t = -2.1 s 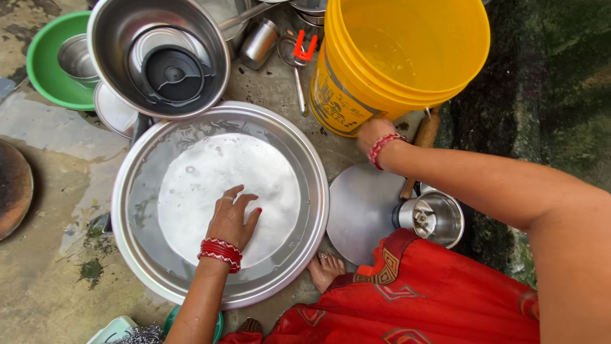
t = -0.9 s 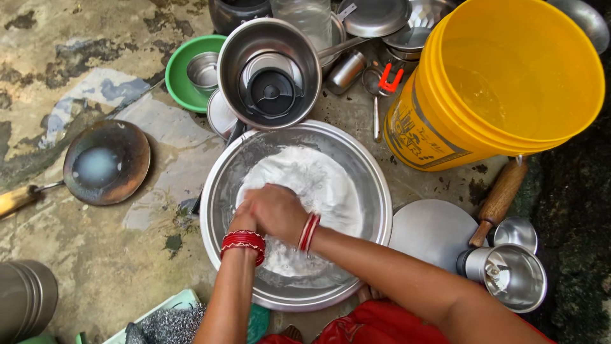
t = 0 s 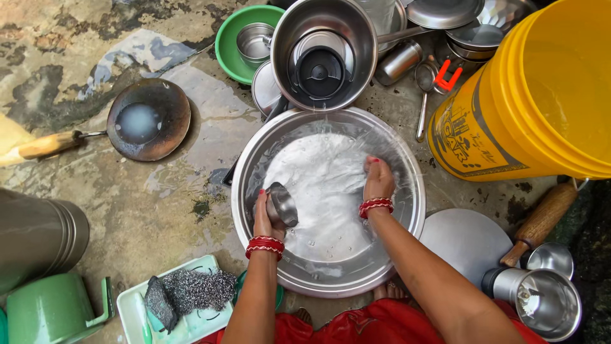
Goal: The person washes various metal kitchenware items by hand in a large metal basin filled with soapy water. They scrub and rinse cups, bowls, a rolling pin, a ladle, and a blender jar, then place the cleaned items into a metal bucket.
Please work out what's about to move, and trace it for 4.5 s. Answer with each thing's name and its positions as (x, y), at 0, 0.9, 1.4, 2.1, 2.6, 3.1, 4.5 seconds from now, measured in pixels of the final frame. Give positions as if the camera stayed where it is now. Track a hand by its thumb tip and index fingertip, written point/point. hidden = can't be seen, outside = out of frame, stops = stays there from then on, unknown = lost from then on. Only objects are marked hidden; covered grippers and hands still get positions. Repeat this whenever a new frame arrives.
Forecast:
small rounded steel bowl: (282, 204) (288, 186) (287, 200) (292, 196) (281, 191) (263, 195) (225, 212)
left hand: (262, 191)/(274, 189) (269, 180)/(287, 181) (260, 194)/(272, 190) (284, 191)/(292, 184) (252, 197)/(264, 189) (234, 201)/(239, 193) (198, 212)/(208, 201)
right hand: (359, 166)/(352, 166) (287, 213)/(282, 206) (331, 176)/(324, 178) (281, 220)/(279, 170) (281, 209)/(285, 175) (262, 221)/(272, 176) (223, 243)/(231, 196)

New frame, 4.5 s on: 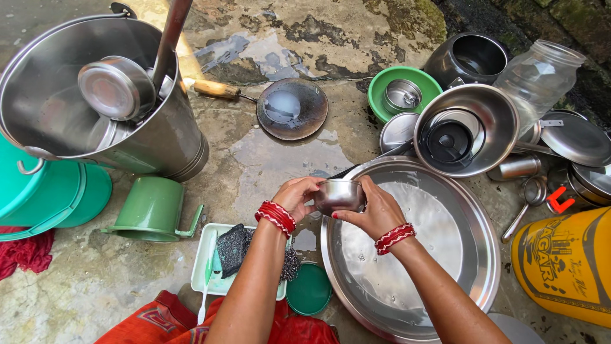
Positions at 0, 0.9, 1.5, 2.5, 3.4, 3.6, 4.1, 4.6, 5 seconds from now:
small rounded steel bowl: (339, 196) (175, 108) hidden hidden hidden hidden hidden hidden hidden
steel blender jar with black base: outside outside outside (591, 333) (428, 193) (409, 187) (394, 190) stops
wooden rolling pin: outside outside outside outside outside outside (542, 302) (542, 302) (507, 234)
shallow steel bowl: outside outside outside outside outside outside outside (442, 217) (433, 238)
left hand: (314, 185)/(324, 182) (231, 169)/(243, 163) (405, 195)/(407, 200) outside/(569, 337) (419, 217)/(414, 210) (400, 211)/(395, 203) (450, 260)/(459, 231) (422, 217)/(406, 203) (406, 231)/(403, 220)
right hand: (333, 216)/(354, 186) (187, 128)/(208, 99) (446, 206)/(443, 197) (554, 331)/(556, 338) outside outside outside (446, 244)/(442, 224) (501, 269)/(521, 247)

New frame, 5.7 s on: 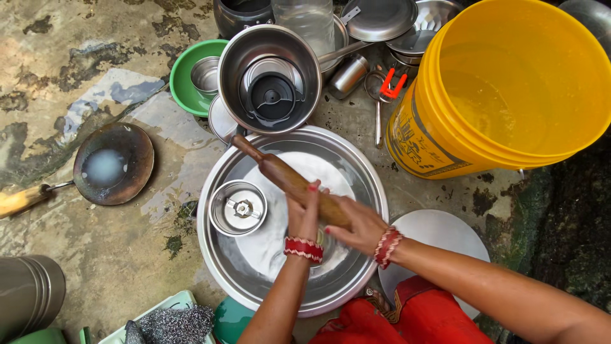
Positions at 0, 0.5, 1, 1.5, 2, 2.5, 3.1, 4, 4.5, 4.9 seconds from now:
wooden rolling pin: (301, 189) (280, 238) (328, 231) (315, 207) (290, 211) (327, 181) (280, 210) outside outside outside
shallow steel bowl: (291, 238) (265, 261) stops
left hand: (317, 192)/(304, 185) (266, 211)/(287, 219) (318, 198)/(338, 214) (325, 215)/(305, 216) (287, 195)/(296, 203) (337, 214)/(325, 210) (297, 267)/(282, 262) outside outside (81, 204)/(84, 193)
right hand: (334, 227)/(334, 198) (309, 195)/(294, 207) (329, 141)/(323, 132) (330, 143)/(331, 140) (290, 223)/(277, 219) (328, 120)/(325, 129) (251, 188)/(248, 185) outside outside (262, 183)/(266, 172)

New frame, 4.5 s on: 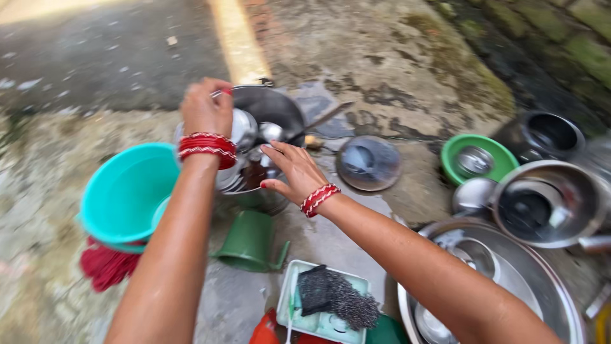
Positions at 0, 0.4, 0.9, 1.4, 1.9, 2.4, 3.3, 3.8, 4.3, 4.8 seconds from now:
long steel spatula: outside outside outside outside outside (425, 290) (490, 274) (477, 285) (480, 271) (565, 270)
left hand: (230, 92)/(231, 89) (444, 174)/(444, 169) (572, 267)/(571, 263) (551, 264)/(546, 262) (534, 229)/(534, 247) (440, 279)/(441, 281) (493, 275)/(477, 271) (499, 286)/(484, 270) (499, 251)/(495, 259) (566, 259)/(557, 282)
right hand: (268, 184)/(272, 154) (467, 242)/(471, 236) (582, 227)/(599, 216) outside outside (520, 304)/(518, 289) (540, 268)/(526, 269) (525, 276)/(528, 245) (531, 277)/(511, 278) outside/(604, 226)

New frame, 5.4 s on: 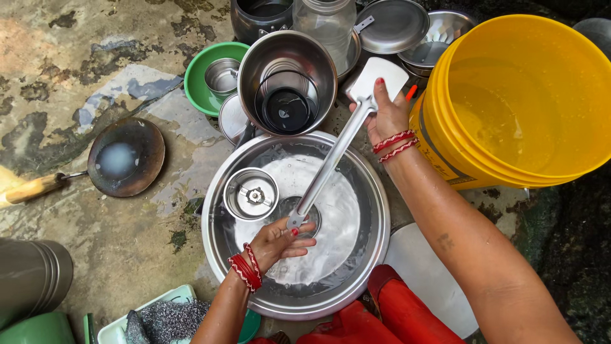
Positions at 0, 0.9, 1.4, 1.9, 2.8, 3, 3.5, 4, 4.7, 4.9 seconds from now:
steel blender jar with black base: (251, 194) (251, 194) (251, 194) (251, 194) (251, 194) (251, 194) (260, 197) (270, 194) (269, 208) (281, 221)
long steel spatula: (342, 143) (291, 220) (328, 150) (314, 156) outside outside hidden hidden hidden hidden
left hand: (294, 229)/(306, 217) (292, 185)/(299, 189) (308, 195)/(315, 213) (287, 223)/(292, 224) outside outside (54, 235)/(53, 228) (270, 223)/(271, 218) (234, 196)/(249, 212) (251, 193)/(259, 212)
right hand: (381, 76)/(376, 78) (298, 194)/(290, 193) (355, 85)/(350, 79) (348, 91)/(341, 84) (263, 194)/(259, 197) (261, 198)/(258, 200) (268, 193)/(267, 184) (294, 193)/(292, 176) (245, 240)/(250, 210) (261, 225)/(271, 185)

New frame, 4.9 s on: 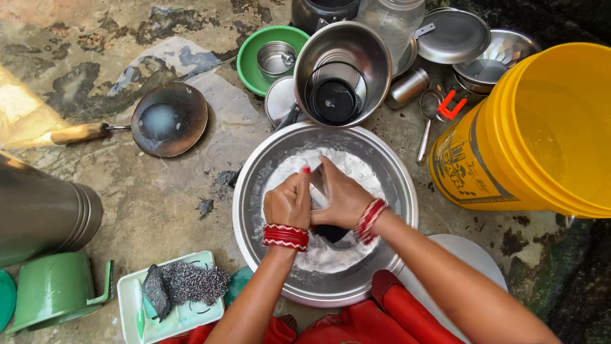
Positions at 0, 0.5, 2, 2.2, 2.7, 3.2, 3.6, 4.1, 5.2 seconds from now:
steel blender jar with black base: (323, 205) hidden (285, 203) (300, 209) (306, 199) (306, 195) (292, 200) (296, 194) (287, 184)
left hand: (300, 173)/(303, 193) (323, 175)/(315, 190) (253, 178)/(268, 185) (293, 184)/(293, 187) (320, 217)/(297, 171) (304, 222)/(291, 178) (283, 198)/(283, 177) (270, 183)/(274, 177) (285, 191)/(249, 152)
right hand: (304, 205)/(315, 170) (305, 211)/(321, 158) (347, 172)/(333, 180) (336, 173)/(323, 174) (315, 186)/(308, 190) (311, 219)/(301, 212) (305, 224)/(303, 223) (316, 216)/(308, 217) (314, 205)/(306, 195)

